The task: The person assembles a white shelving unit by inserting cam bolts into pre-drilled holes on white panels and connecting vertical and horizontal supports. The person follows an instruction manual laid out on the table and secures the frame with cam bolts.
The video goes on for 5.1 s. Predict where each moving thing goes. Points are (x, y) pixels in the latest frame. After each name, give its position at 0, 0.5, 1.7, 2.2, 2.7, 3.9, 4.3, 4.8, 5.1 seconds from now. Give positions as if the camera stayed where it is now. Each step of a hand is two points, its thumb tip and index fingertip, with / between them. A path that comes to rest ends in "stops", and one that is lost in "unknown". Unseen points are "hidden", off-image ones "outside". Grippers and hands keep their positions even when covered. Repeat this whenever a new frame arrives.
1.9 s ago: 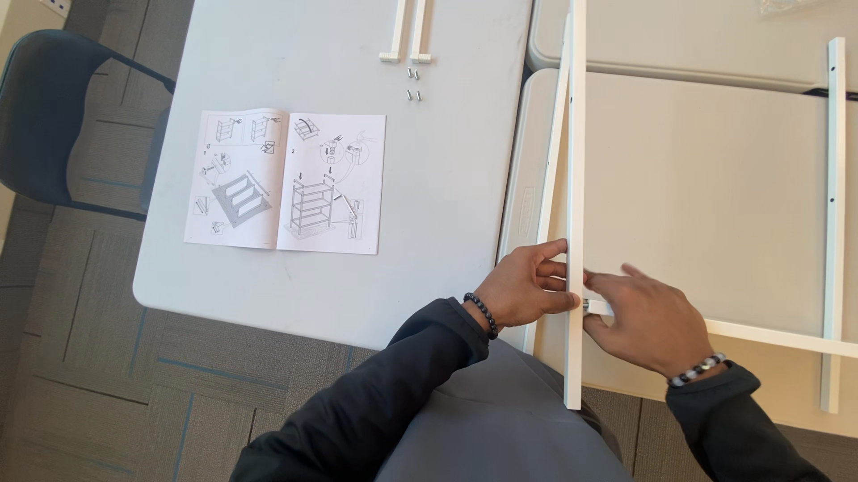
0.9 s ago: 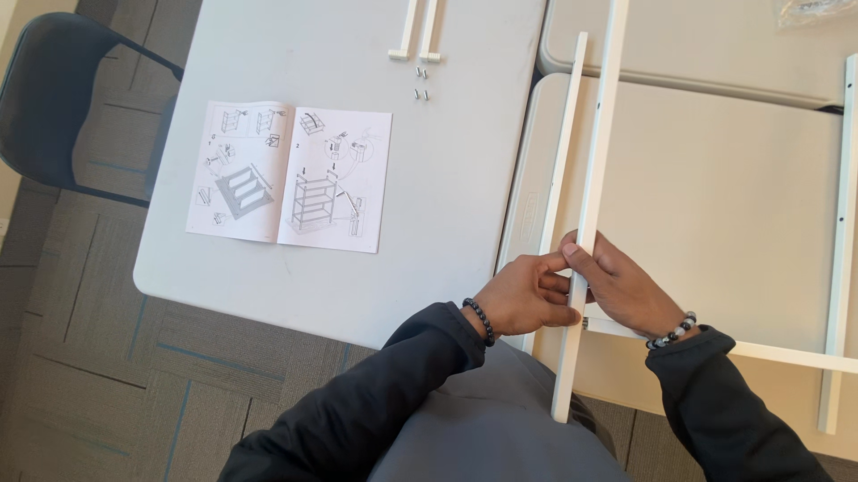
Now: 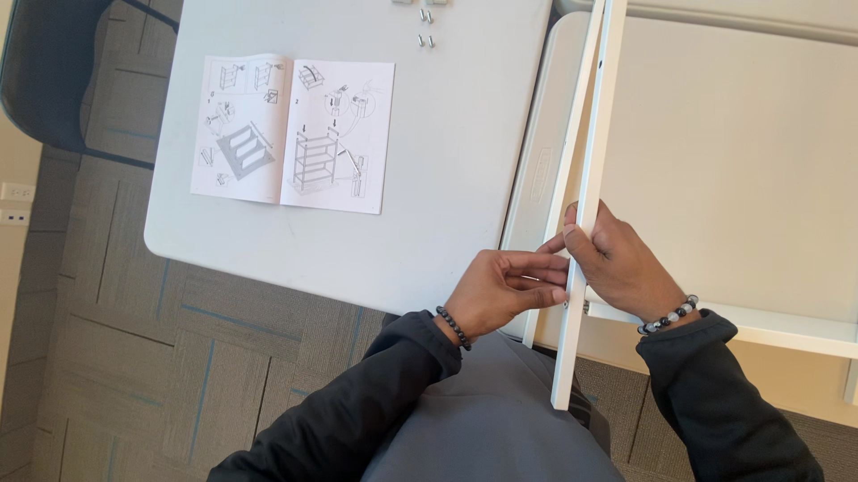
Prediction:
white shelf frame with four posts: (740, 329) (734, 341) (752, 355) (765, 367) (764, 360) (760, 356) (757, 353) (757, 349) (758, 343)
small metal cam bolt: (567, 303) (565, 318) (585, 318) (590, 320) (590, 318) (591, 313) (589, 311) stops
left hand: (567, 299)/(567, 261) (563, 326)/(560, 310) (584, 328)/(582, 307) (590, 328)/(586, 320) (589, 325)/(584, 321) (591, 321)/(590, 310) (590, 316)/(587, 318) (582, 313)/(585, 301) (587, 318)/(587, 302)
right hand: (568, 225)/(566, 232) (560, 255)/(560, 245) (584, 254)/(579, 248) (590, 263)/(585, 259) (590, 262)/(584, 255) (593, 255)/(589, 252) (591, 252)/(586, 254) (592, 249)/(587, 248) (597, 240)/(590, 241)

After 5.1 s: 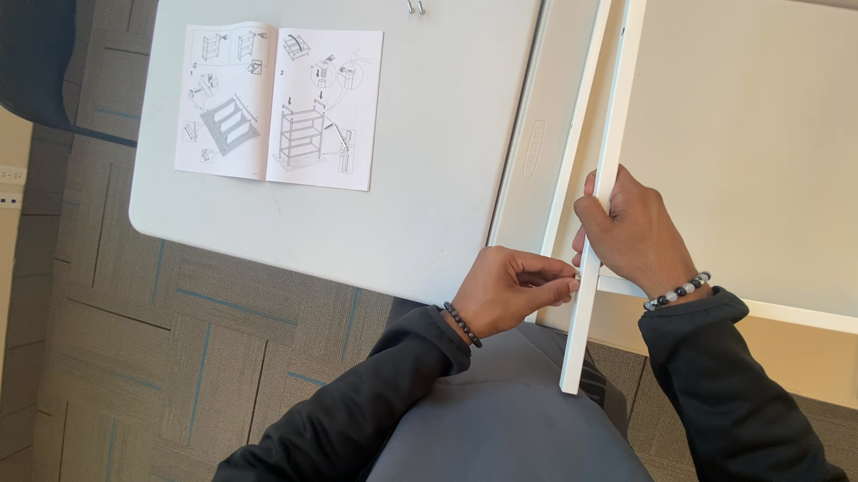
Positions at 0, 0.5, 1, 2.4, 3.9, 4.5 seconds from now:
white shelf frame with four posts: (753, 311) (758, 303) (759, 303) (763, 303) (760, 295) (763, 295)
small metal cam bolt: (578, 276) (583, 269) (582, 267) (584, 262) (590, 251) (594, 248)
left hand: (575, 289)/(576, 272) (580, 279)/(581, 270) (580, 278)/(582, 266) (580, 270)/(584, 258) (589, 250)/(589, 242) (588, 253)/(592, 240)
right hand: (587, 206)/(580, 208) (589, 199)/(584, 203) (590, 201)/(585, 204) (600, 186)/(594, 192) (602, 180)/(605, 203) (605, 178)/(610, 197)

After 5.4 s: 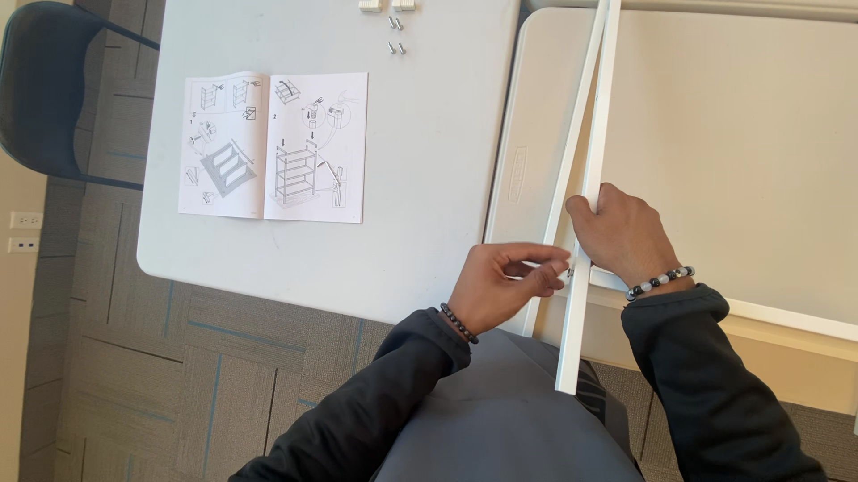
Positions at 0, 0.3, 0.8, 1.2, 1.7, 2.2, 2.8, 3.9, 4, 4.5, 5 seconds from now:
white shelf frame with four posts: (736, 313) (733, 312) (736, 312) (737, 313) (758, 322) (802, 341) outside (828, 353) (817, 346) (783, 339) (787, 338)
left hand: (564, 270)/(567, 257) (571, 274)/(571, 264) (569, 274)/(569, 255) (570, 270)/(570, 249) (573, 257)/(570, 231) (602, 266)/(574, 236) (705, 313)/(690, 257) (680, 256)/(636, 219) (663, 244)/(614, 198) (588, 244)/(543, 211) (564, 246)/(544, 229)
right hand: (585, 201)/(593, 218) (584, 198)/(592, 215) (585, 199)/(594, 216) (591, 198)/(601, 206) (605, 212)/(616, 208) (647, 239)/(653, 233) (763, 339)/(758, 316) outside outside outside outside

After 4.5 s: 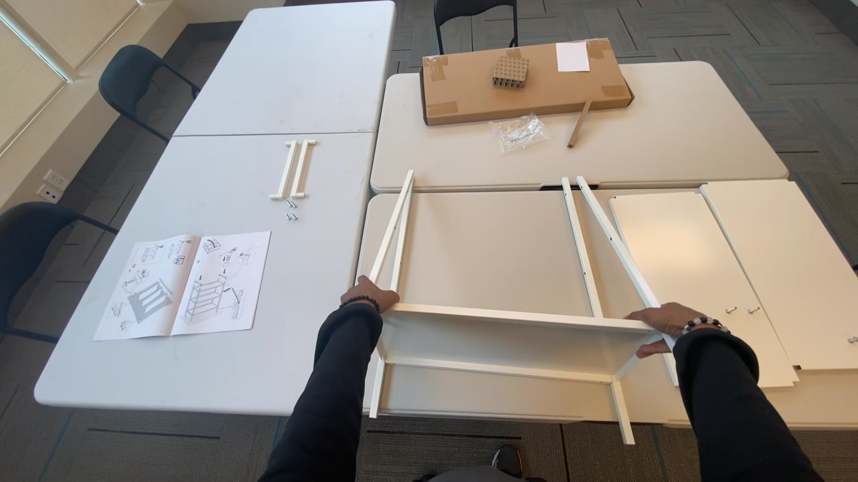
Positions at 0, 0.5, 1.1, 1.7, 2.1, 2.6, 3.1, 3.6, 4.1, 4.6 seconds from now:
white shelf frame with four posts: (507, 340) (508, 339) (504, 312) (500, 291) (502, 245) (506, 234) (503, 259) (496, 259) stops
left hand: (387, 299)/(366, 288) (376, 304)/(370, 301) (365, 289)/(367, 280) (376, 279)/(368, 266) (386, 249)/(377, 239) (397, 252)/(384, 245) (394, 281)/(384, 280) (387, 276)/(377, 267) (388, 273)/(383, 265) (388, 273)/(387, 270)
right hand: (650, 355)/(624, 324) (636, 322)/(646, 323) (625, 296)/(641, 298) (635, 287)/(646, 291) (633, 262)/(642, 265) (624, 259)/(630, 264) (617, 287)/(619, 300) (608, 276)/(610, 277) (610, 273)/(603, 288) (607, 282)/(607, 295)

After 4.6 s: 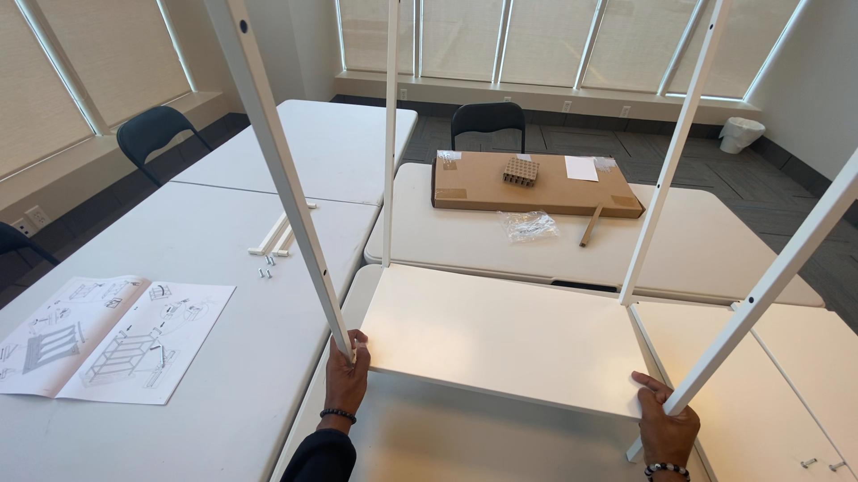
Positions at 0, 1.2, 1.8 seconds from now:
left hand: (361, 346)/(360, 343) (372, 349)/(339, 325) (339, 462)/(319, 423)
right hand: (645, 396)/(647, 414) (665, 404)/(712, 381) (641, 462)/(653, 434)

